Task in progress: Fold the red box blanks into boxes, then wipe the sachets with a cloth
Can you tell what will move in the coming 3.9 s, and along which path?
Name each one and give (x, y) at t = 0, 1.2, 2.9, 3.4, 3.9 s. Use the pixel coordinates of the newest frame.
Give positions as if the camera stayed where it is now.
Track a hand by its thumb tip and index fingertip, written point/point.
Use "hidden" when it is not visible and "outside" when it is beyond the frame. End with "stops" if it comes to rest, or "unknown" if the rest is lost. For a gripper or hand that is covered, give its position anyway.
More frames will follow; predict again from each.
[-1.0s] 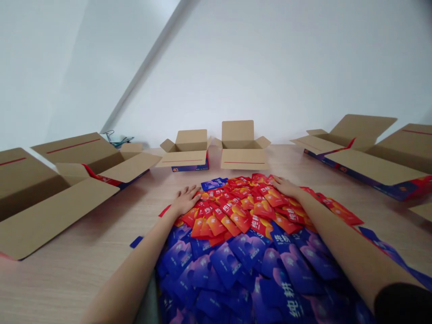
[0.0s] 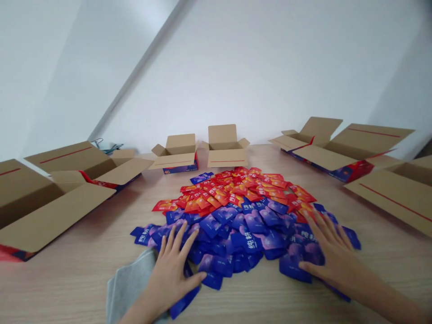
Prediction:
pile of red and blue sachets: (243, 221) (238, 208) (235, 205) stops
grey cloth: (132, 288) (132, 288) outside (240, 310) (240, 289)
blue sachet: hidden hidden hidden (203, 171) (195, 183)
left hand: (202, 271)/(198, 229) (220, 263)/(217, 229) (200, 194)/(203, 194) (203, 175)/(200, 172) (199, 186)/(198, 183)
right hand: (298, 258)/(305, 218) (276, 251)/(284, 214) outside unknown

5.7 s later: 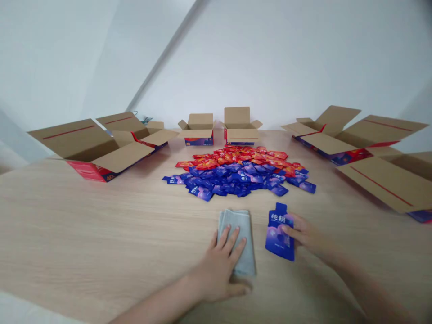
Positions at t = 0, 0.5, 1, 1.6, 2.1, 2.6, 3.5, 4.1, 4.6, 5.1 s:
grey cloth: (237, 241) (232, 227) (306, 252) (299, 235) (238, 238) (260, 239) (252, 222) (270, 244) (282, 242) (273, 234)
blue sachet: (280, 233) (266, 264) (271, 268) (243, 241) (247, 234) (233, 244) (239, 245) stops
left hand: (249, 293)/(249, 238) (218, 246)/(233, 227) (274, 268)/(280, 249) (229, 261)/(227, 238) (230, 271)/(226, 254) (229, 271)/(230, 246) (234, 274)/(231, 245) stops
right hand: (273, 229)/(272, 226) (268, 258)/(270, 228) (304, 257)/(293, 237) (303, 244)/(297, 224) (223, 248)/(219, 229) (243, 244)/(235, 225) (256, 236)/(244, 216) (250, 245)/(242, 226) (264, 244)/(254, 226) (257, 245)/(245, 231)

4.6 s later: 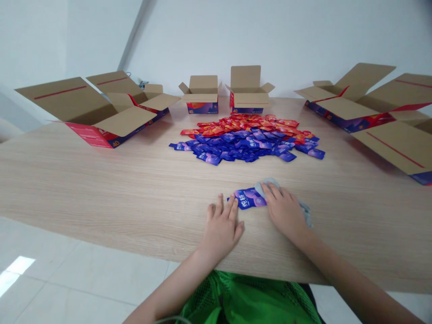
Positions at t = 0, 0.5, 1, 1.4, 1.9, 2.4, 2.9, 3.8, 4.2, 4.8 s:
grey cloth: (285, 198) (278, 192) (278, 192) (255, 177) (270, 190) (270, 188) (264, 190) (262, 187) (271, 191) (274, 197)
right hand: (269, 199)/(260, 185) (263, 201)/(252, 189) (268, 198)/(252, 185) (260, 192)/(253, 175) (266, 200)/(259, 188) (265, 203)/(254, 189) (251, 204)/(244, 189) (255, 199)/(249, 187) (278, 201)/(266, 185) (261, 207)/(251, 192)

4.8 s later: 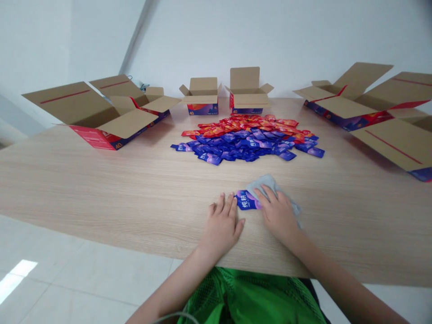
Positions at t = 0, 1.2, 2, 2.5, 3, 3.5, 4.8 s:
grey cloth: (274, 195) (256, 195) (277, 193) (273, 195) (275, 193) (273, 189) (276, 197)
blue sachet: (248, 201) (263, 191) (248, 199) (246, 199) (247, 198) (251, 198) (246, 199)
right hand: (262, 205)/(252, 191) (249, 212)/(234, 196) (266, 209)/(251, 192) (261, 209)/(247, 191) (266, 206)/(254, 190) (276, 199)/(264, 185) (263, 206)/(249, 192)

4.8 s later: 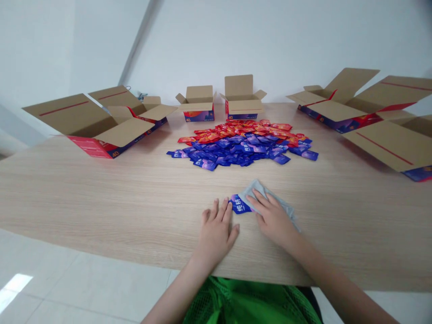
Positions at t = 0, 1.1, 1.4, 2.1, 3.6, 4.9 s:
grey cloth: (270, 202) (262, 199) (276, 202) (262, 202) (269, 207) (282, 211)
blue sachet: (240, 204) (241, 204) (251, 204) (242, 208) (240, 209) (245, 205)
right hand: (258, 210)/(244, 197) (254, 206)/(249, 189) (271, 191)/(264, 180) (256, 208)/(246, 193) (256, 218)/(245, 199) (270, 216)/(261, 197)

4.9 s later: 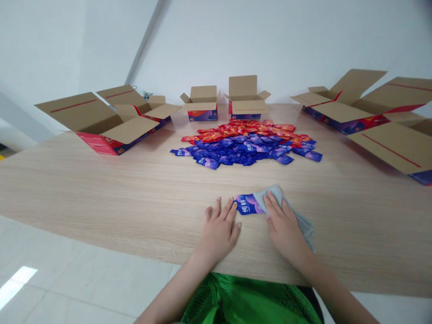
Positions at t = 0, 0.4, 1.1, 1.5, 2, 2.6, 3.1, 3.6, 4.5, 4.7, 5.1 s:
grey cloth: (285, 212) (263, 208) (280, 213) (263, 212) (262, 214) (267, 213) (272, 214) (275, 213) (281, 210) (281, 207) (268, 206)
blue sachet: (248, 204) (264, 197) (265, 198) (266, 199) (266, 200) (263, 197) (245, 201) (243, 207) (247, 207) (252, 207) (242, 208)
right hand: (273, 216)/(263, 197) (252, 220)/(241, 199) (268, 221)/(256, 198) (252, 223)/(240, 203) (252, 224)/(239, 204) (260, 227)/(245, 206) (268, 230)/(249, 207) (269, 228)/(250, 206) (273, 219)/(258, 198) (277, 216)/(261, 196) (253, 213)/(249, 196)

